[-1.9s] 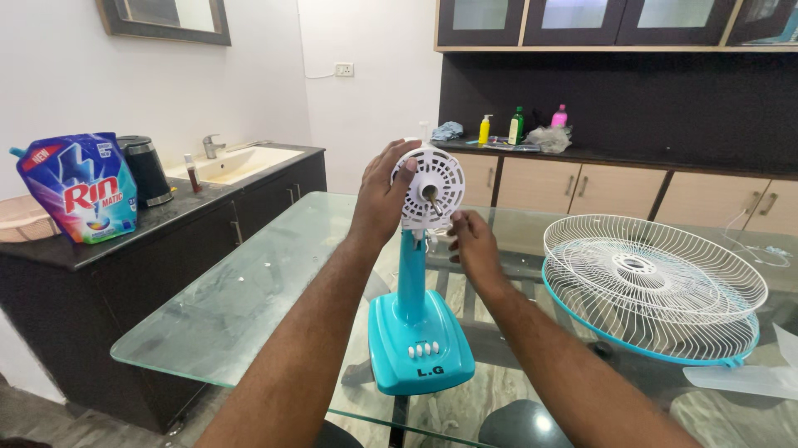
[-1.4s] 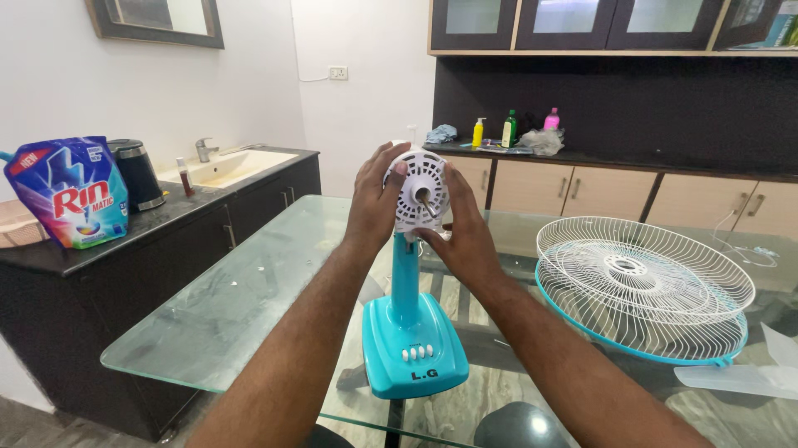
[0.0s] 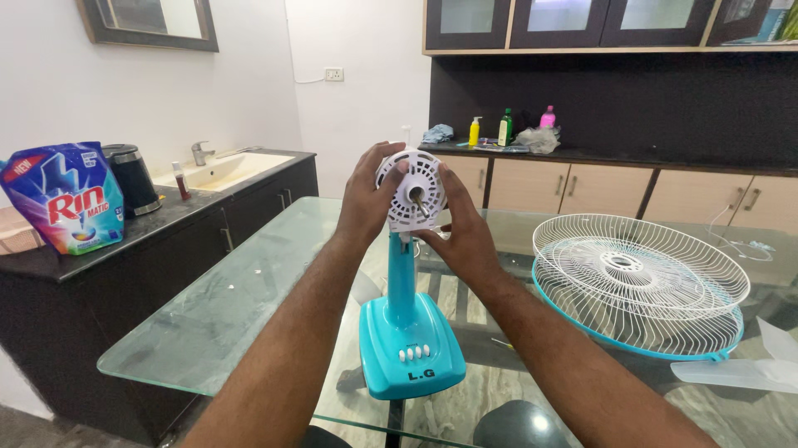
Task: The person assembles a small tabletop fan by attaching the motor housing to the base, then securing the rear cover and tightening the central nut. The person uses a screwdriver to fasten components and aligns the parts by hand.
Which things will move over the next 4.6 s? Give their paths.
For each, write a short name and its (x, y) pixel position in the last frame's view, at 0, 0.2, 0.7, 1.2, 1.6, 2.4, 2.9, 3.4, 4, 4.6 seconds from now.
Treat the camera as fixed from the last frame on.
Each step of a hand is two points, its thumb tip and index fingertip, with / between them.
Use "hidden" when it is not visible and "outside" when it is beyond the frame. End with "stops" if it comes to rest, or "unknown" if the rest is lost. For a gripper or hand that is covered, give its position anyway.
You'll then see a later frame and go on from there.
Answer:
left hand: (404, 161)/(401, 147) (409, 167)/(402, 146) (410, 167)/(405, 144) (400, 161)/(405, 143) (405, 166)/(404, 144) (390, 175)/(389, 147) (419, 214)/(417, 151) (417, 203)/(415, 145) (413, 211)/(394, 143) (415, 215)/(400, 149)
right hand: (412, 237)/(443, 164) (413, 237)/(443, 165) (414, 227)/(422, 196) (414, 219)/(414, 197) (415, 223)/(421, 192) (429, 229)/(429, 221) (438, 326)/(438, 306) (444, 332)/(443, 325) stops

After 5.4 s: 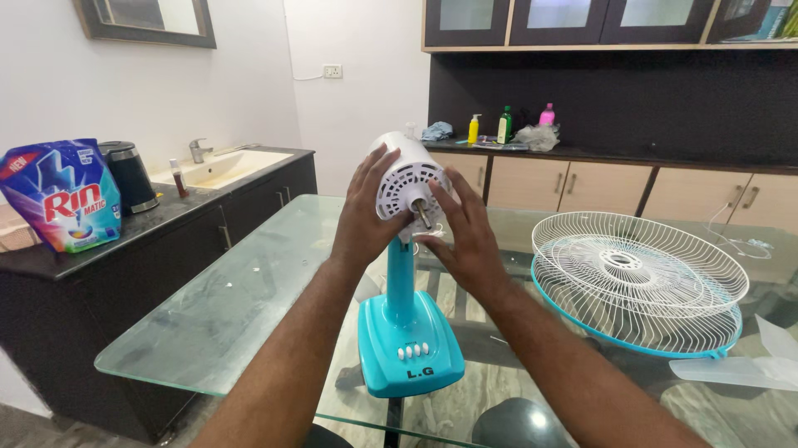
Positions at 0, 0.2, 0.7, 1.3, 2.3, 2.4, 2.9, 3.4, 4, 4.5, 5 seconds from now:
white fan motor head with vented cover: (408, 184) (403, 185) (399, 177) (397, 177) (400, 178) (398, 177) (404, 178) (395, 178) (390, 177) stops
left hand: (414, 216)/(395, 153) (418, 222)/(372, 154) (412, 245)/(397, 222) (411, 245)/(396, 221) (416, 240)/(399, 211) (416, 228)/(403, 212) (419, 233)/(404, 207) (420, 234)/(401, 204) (420, 233)/(401, 206) (421, 230)/(402, 208) (415, 227)/(350, 191)
right hand: (418, 241)/(436, 185) (420, 219)/(412, 163) (410, 194)/(411, 147) (403, 188)/(403, 142) (411, 205)/(412, 181) (410, 203)/(410, 179) (402, 199)/(406, 180) (437, 194)/(427, 176) (453, 185)/(450, 189) (455, 183)/(453, 188) (450, 199)/(455, 181)

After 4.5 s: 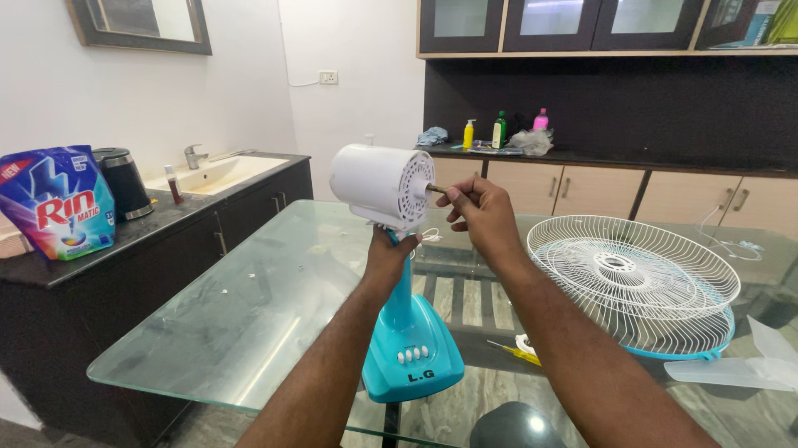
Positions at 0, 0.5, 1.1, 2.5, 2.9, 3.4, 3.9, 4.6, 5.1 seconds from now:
white fan motor head with vented cover: (383, 184) (386, 182) (391, 184) (393, 180) (393, 180) (393, 180) (393, 178) (397, 181) (407, 178)
left hand: (418, 238)/(399, 215) (411, 234)/(347, 199) (415, 218)/(328, 177) (410, 222)/(338, 180) (408, 223)/(337, 182) (408, 222)/(338, 181) (409, 222)/(338, 181) (400, 222)/(344, 182) (402, 216)/(370, 188)
right hand: (451, 190)/(449, 196) (446, 207)/(451, 189) (443, 203)/(438, 192) (429, 205)/(448, 200) (429, 209)/(445, 193) (438, 202)/(441, 196) (433, 201)/(441, 191) (425, 203)/(429, 196) (421, 219)/(431, 200)

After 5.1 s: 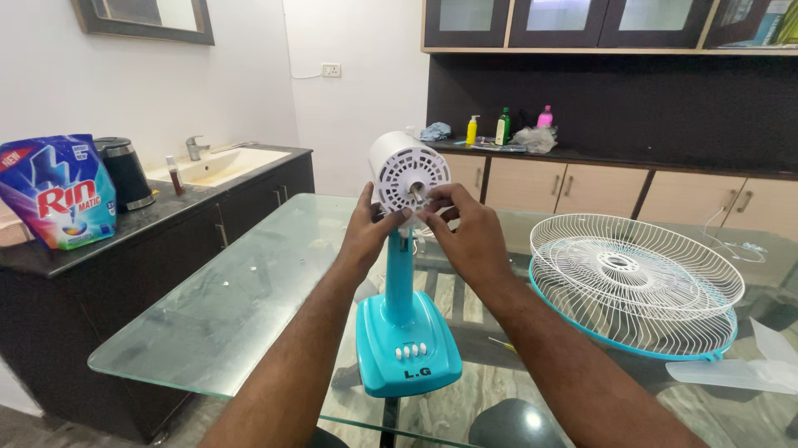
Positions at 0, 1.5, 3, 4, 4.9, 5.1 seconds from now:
left hand: (404, 213)/(372, 185) (408, 195)/(391, 141) (409, 199)/(401, 141) (420, 209)/(414, 145) stops
right hand: (423, 217)/(433, 198) (433, 335)/(438, 323) (434, 334)/(437, 324) (433, 335)/(437, 326) (416, 357)/(418, 340) (416, 357)/(419, 339)

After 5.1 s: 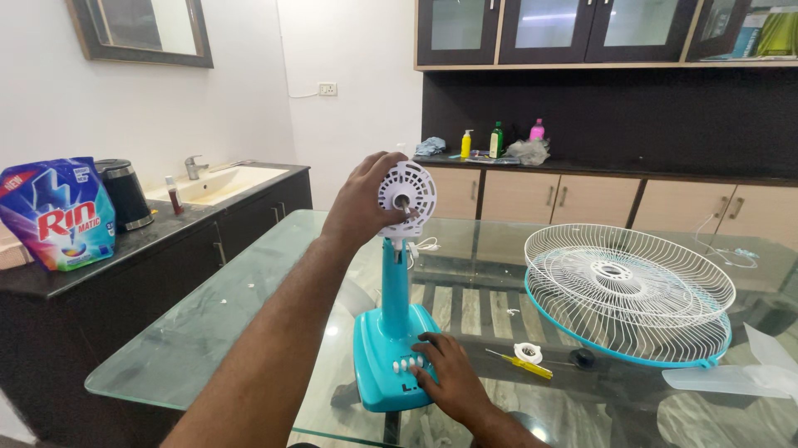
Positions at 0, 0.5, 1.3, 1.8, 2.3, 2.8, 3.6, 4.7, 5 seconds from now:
white plastic ring nut: (527, 353) (527, 353) (527, 353) (527, 353) (527, 353) (527, 351) (526, 349) (538, 339) (539, 339)
right hand: (413, 368)/(416, 351) (413, 366)/(416, 350) (414, 364)/(417, 349) (415, 365)/(416, 349) (417, 362)/(418, 345) (501, 323)/(504, 320) (516, 349)/(531, 344) (539, 342)/(544, 335) (535, 338)/(534, 331)

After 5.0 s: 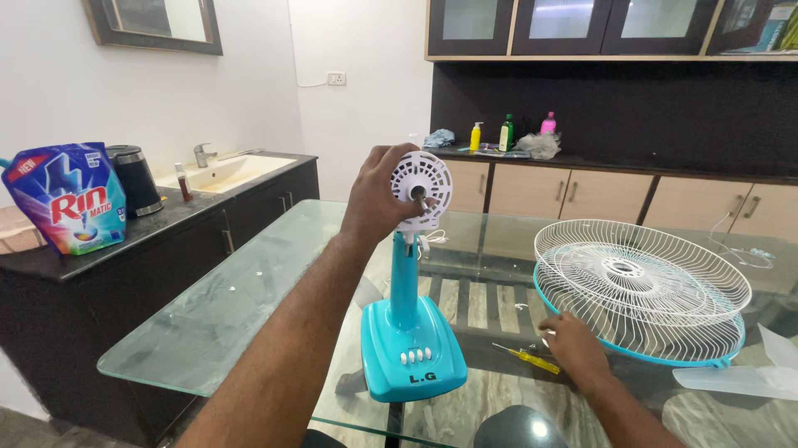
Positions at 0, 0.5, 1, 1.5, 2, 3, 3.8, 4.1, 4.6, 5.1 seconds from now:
yellow screwdriver: (532, 360) (532, 360) (532, 360) (532, 360) (524, 363) (516, 362) stops
right hand: (544, 335)/(542, 328) (529, 352)/(519, 350) (525, 347)/(529, 344) (554, 325)/(551, 320) (531, 365)/(532, 361) (563, 328)/(564, 326) (544, 331)/(542, 328) (555, 332)/(556, 327) (541, 328)/(543, 324) (483, 242)/(484, 238)

